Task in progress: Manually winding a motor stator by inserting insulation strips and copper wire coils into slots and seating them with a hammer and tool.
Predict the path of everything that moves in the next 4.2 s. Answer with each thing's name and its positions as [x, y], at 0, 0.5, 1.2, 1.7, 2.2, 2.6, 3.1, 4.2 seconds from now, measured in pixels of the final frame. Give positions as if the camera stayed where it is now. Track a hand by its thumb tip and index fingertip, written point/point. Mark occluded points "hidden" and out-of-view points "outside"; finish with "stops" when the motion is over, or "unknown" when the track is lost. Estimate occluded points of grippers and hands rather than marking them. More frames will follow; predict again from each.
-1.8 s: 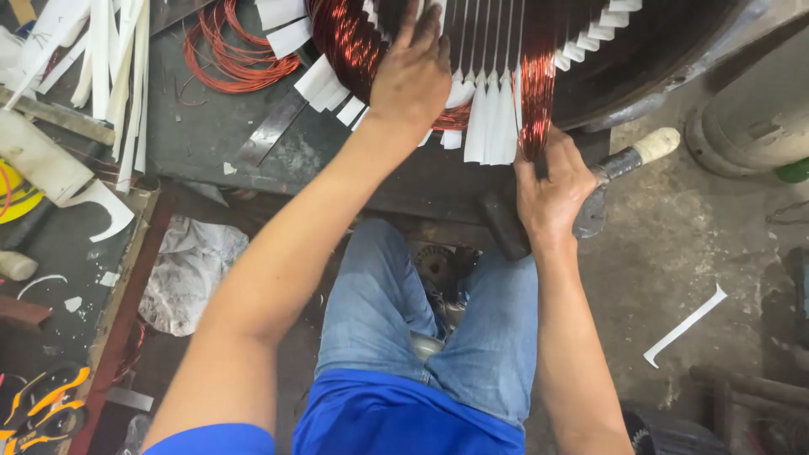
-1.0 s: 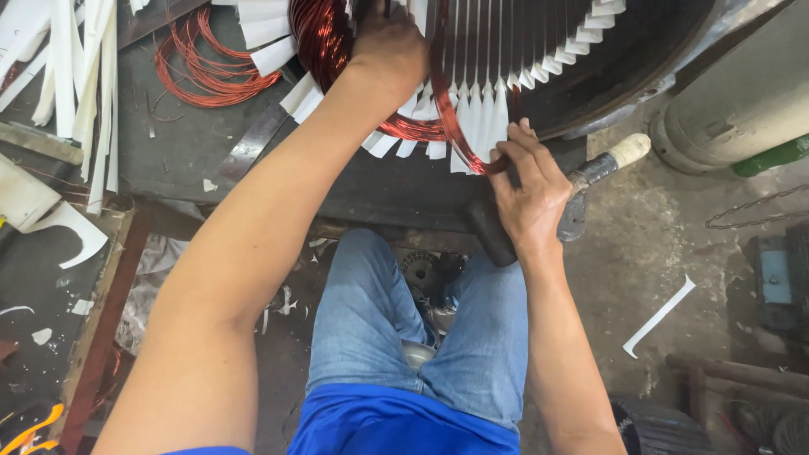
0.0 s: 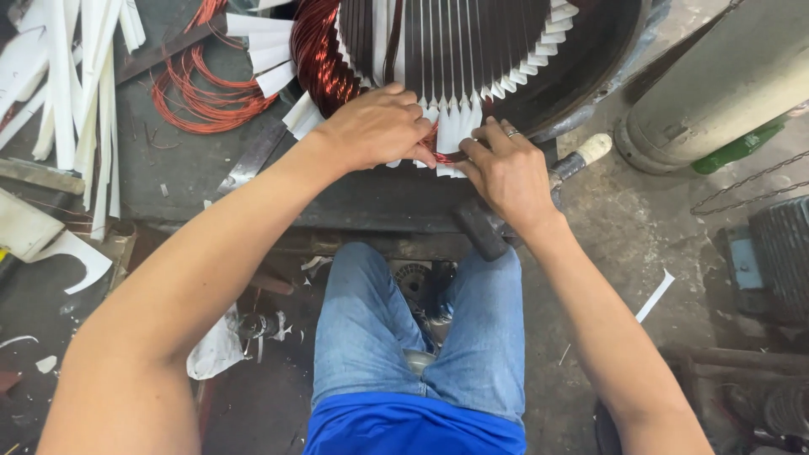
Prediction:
copper wire coil: [440, 152] [444, 163] [442, 150] [431, 134] [404, 120] [404, 125] [403, 127] [406, 136]
left hand: [431, 169]/[413, 131] [452, 176]/[417, 156] [456, 156]/[426, 132] [385, 64]/[428, 67] [388, 80]/[416, 93] [387, 89]/[413, 106] [386, 93]/[415, 110] [386, 97]/[414, 111]
right hand: [454, 164]/[468, 147] [452, 171]/[472, 158] [448, 158]/[470, 155] [459, 158]/[467, 158] [430, 124]/[416, 114] [411, 147]/[418, 126] [407, 143]/[415, 129] [408, 158]/[420, 132]

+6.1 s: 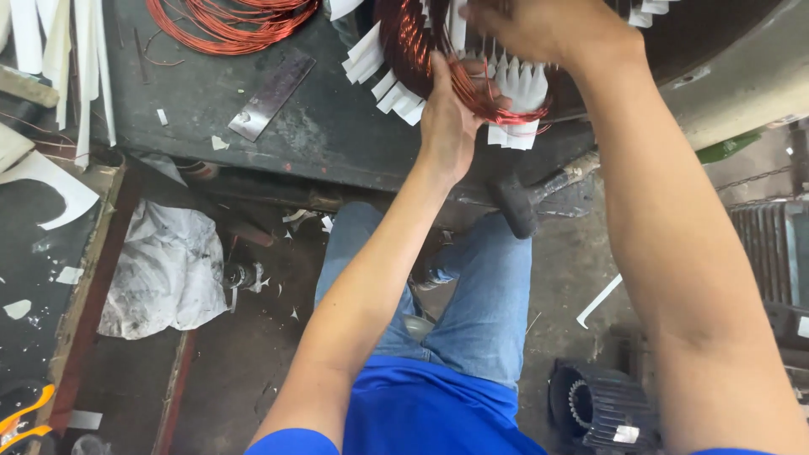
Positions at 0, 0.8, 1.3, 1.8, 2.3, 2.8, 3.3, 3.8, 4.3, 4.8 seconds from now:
copper wire coil: [478, 101] [498, 131] [519, 126] [523, 126] [535, 122] [496, 110] [480, 110] [470, 107] stops
left hand: [432, 57]/[486, 68] [478, 119]/[437, 77] [423, 108]/[428, 79] [434, 108]/[456, 77] [449, 98]/[456, 69] [454, 110]/[459, 69] [448, 109]/[459, 70] [452, 113]/[460, 70] [448, 109]/[459, 71] [446, 108]/[458, 71]
right hand: [469, 10]/outside [447, 59]/[453, 63] [445, 65]/[450, 68] [460, 72]/[452, 69] [460, 97]/[457, 92] [460, 121]/[466, 88] [472, 120]/[484, 83] [467, 113]/[479, 89] [466, 114]/[477, 95] [466, 112]/[475, 96]

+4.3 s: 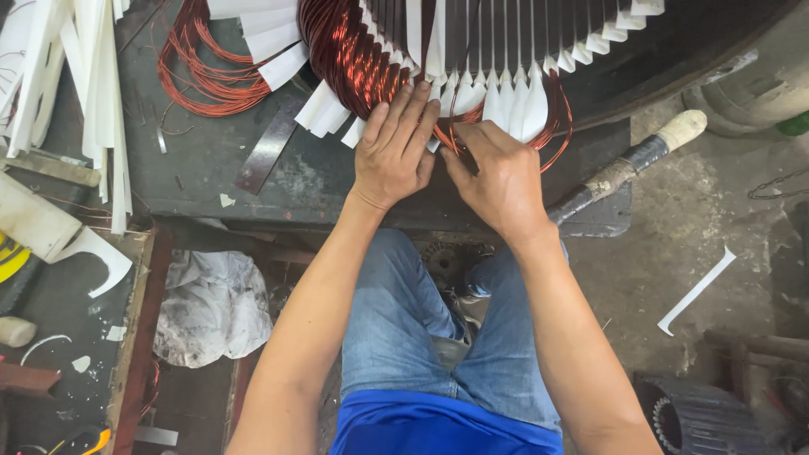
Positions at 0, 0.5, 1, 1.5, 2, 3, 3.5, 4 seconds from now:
right hand: [447, 147]/[456, 125] [447, 145]/[454, 127] [448, 148]/[453, 131] [445, 145]/[448, 133] [446, 147]/[452, 138] stops

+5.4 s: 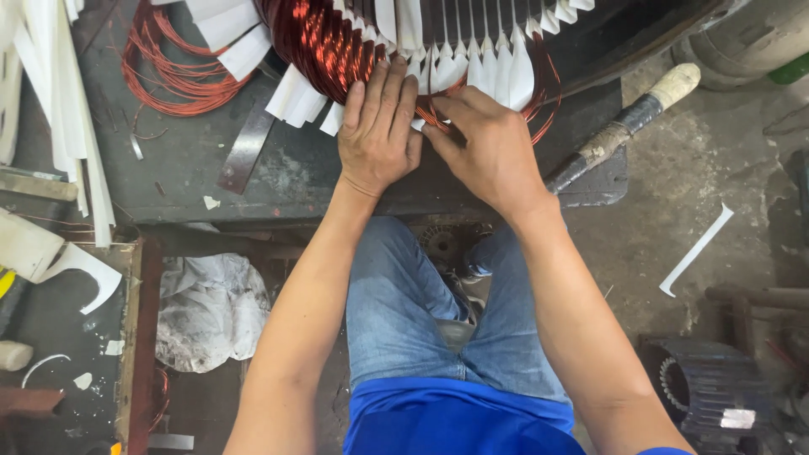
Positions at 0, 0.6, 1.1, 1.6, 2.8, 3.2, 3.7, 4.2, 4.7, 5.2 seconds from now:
copper wire coil: [434, 118] [456, 120] [446, 115] [457, 125] [453, 111] [456, 118] [455, 109] [450, 106] [442, 106] [444, 107]
left hand: [412, 123]/[413, 76] [405, 115]/[408, 69] [412, 124]/[414, 80] [452, 128]/[410, 74] [458, 120]/[426, 105] [464, 129]/[424, 107] [453, 121]/[426, 99] [439, 119]/[421, 85] [437, 115]/[416, 75] [438, 115]/[416, 76]
right hand: [426, 128]/[433, 99] [416, 92]/[421, 96] [438, 139]/[441, 109] [467, 137]/[494, 126] [464, 118]/[492, 115] [460, 126]/[496, 119] [454, 120]/[494, 113] [451, 121]/[488, 113] stops

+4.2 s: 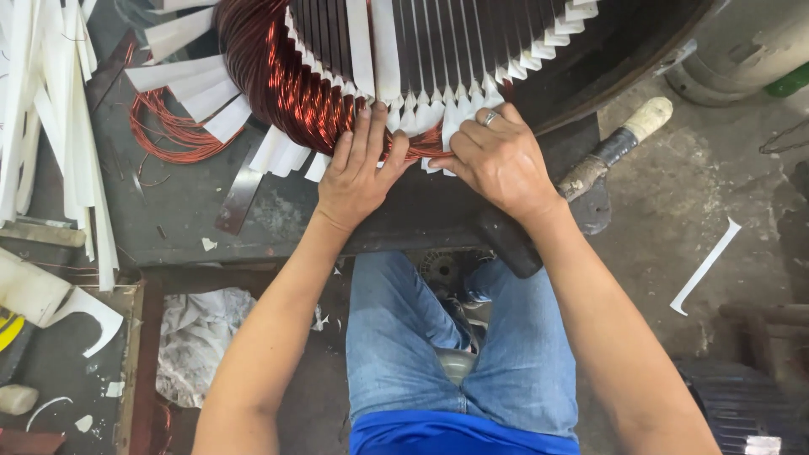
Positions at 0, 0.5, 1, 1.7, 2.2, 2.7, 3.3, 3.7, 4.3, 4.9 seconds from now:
copper wire coil: [427, 150] [420, 151] [422, 152] [426, 150] [423, 148] [425, 151] [442, 153] [443, 157] [447, 155] [448, 154]
pair of long white guide strips: [373, 48] [373, 48] [373, 48] [373, 48] [370, 51] [370, 62] [471, 86] [603, 274] [601, 225] [526, 222]
right hand: [426, 166]/[463, 157] [424, 165]/[462, 157] [424, 161]/[461, 156] [433, 148]/[445, 127] [366, 60]/[397, 27] [363, 92]/[371, 74] [508, 104]/[537, 147] [750, 362]/[763, 400] [664, 295]/[668, 304] [552, 252]/[585, 198]

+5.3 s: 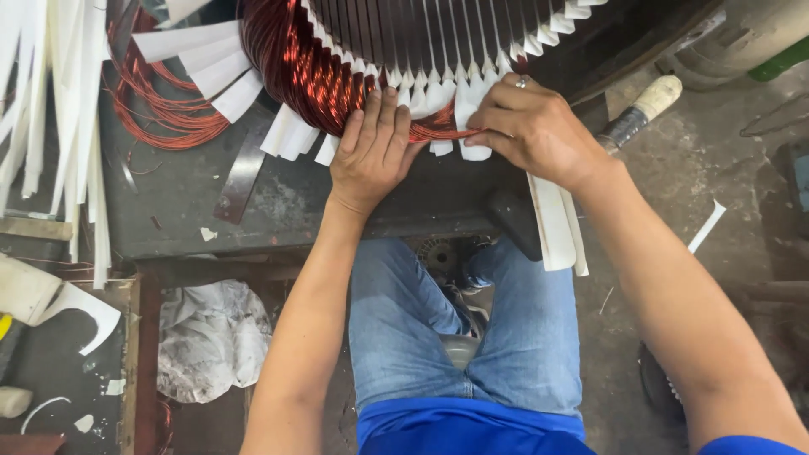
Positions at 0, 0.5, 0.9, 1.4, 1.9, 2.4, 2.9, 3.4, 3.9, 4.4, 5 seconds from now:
right hand: [466, 140]/[472, 127] [447, 159]/[479, 133] [451, 145]/[482, 139] [439, 144]/[477, 136] [444, 136]/[476, 137] [447, 135]/[477, 138] [445, 133]/[476, 138] [445, 132]/[477, 138] [443, 134]/[476, 140] [451, 152]/[472, 140] [445, 150]/[474, 148]

